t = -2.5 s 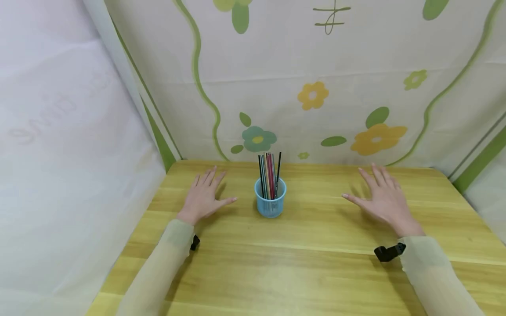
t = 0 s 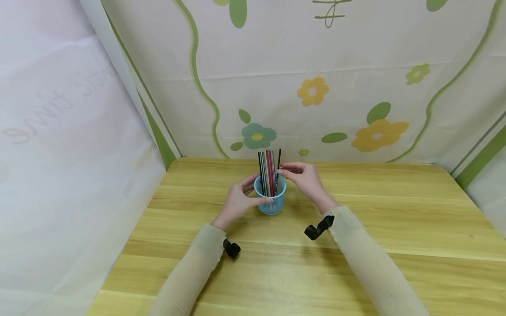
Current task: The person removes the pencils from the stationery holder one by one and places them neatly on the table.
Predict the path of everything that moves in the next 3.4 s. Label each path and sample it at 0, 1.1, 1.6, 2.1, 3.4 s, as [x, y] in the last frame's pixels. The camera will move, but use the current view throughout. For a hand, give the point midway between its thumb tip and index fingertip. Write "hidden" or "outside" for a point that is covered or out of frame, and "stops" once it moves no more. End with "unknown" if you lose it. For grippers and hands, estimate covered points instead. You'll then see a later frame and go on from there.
black pencil: [278, 172] [278, 171] [279, 168] [282, 162] [319, 145]
right hand: [280, 168] [278, 166] [279, 162] [284, 149] [324, 131]

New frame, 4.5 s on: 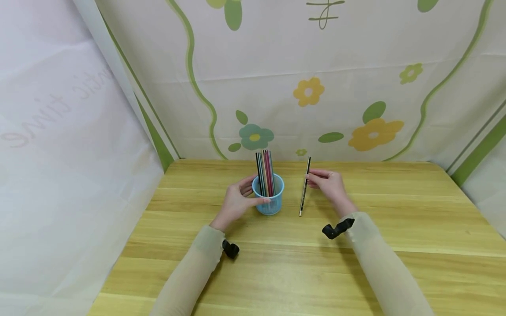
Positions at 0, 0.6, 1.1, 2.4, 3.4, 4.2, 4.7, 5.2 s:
black pencil: [305, 186] [300, 193] [300, 198] stops
right hand: [309, 173] [301, 180] [299, 186] [298, 187] [293, 167] [279, 169] [275, 170] [273, 171]

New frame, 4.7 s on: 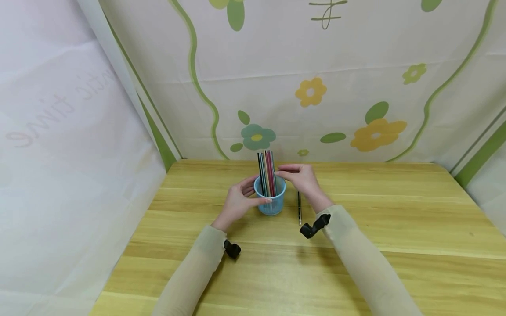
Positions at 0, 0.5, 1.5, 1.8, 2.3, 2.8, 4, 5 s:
teal striped pencil: [274, 174] [274, 174] [274, 174] [274, 174] [276, 173] [278, 170] [295, 153] [316, 156]
right hand: [277, 170] [275, 171] [272, 172] [273, 172] [274, 169] [277, 165] [297, 148] [319, 149]

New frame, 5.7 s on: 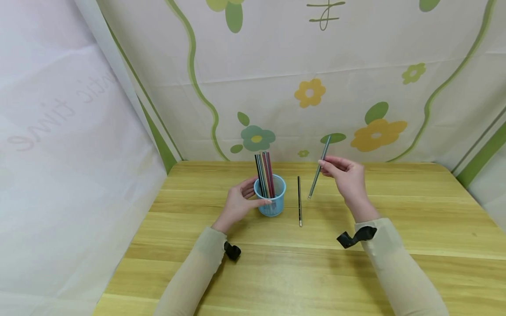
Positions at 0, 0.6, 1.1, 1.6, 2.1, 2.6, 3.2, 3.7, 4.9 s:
teal striped pencil: [319, 167] [319, 180] [315, 190] [313, 195] [308, 198] [308, 201] [307, 202] [308, 202] [309, 209]
right hand: [323, 159] [321, 170] [317, 179] [314, 184] [310, 187] [308, 190] [308, 191] [309, 188] [286, 168]

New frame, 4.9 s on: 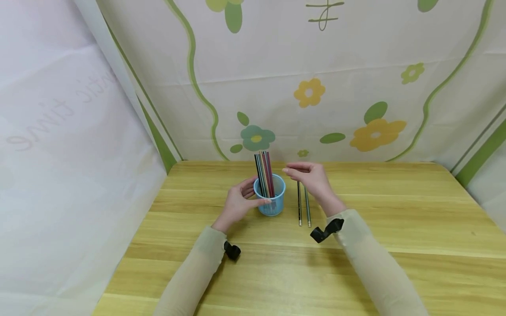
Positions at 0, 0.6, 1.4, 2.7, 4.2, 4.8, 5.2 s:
red striped pencil: [271, 175] [271, 175] [271, 175] [277, 168] [318, 156] [323, 173] [324, 182]
right hand: [286, 168] [273, 172] [270, 173] [277, 163] [321, 149] [328, 163] [327, 172]

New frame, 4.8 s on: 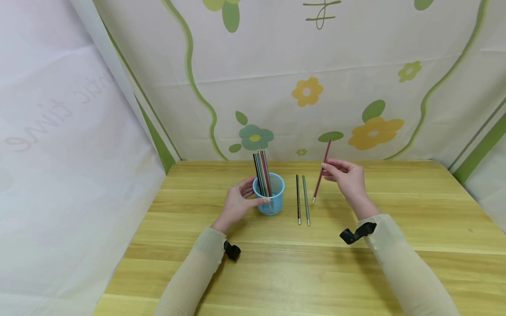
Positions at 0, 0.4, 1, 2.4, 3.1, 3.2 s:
red striped pencil: [322, 171] [322, 181] [317, 193] [314, 200] stops
right hand: [326, 162] [326, 170] [319, 183] [315, 189] [315, 174] [313, 171]

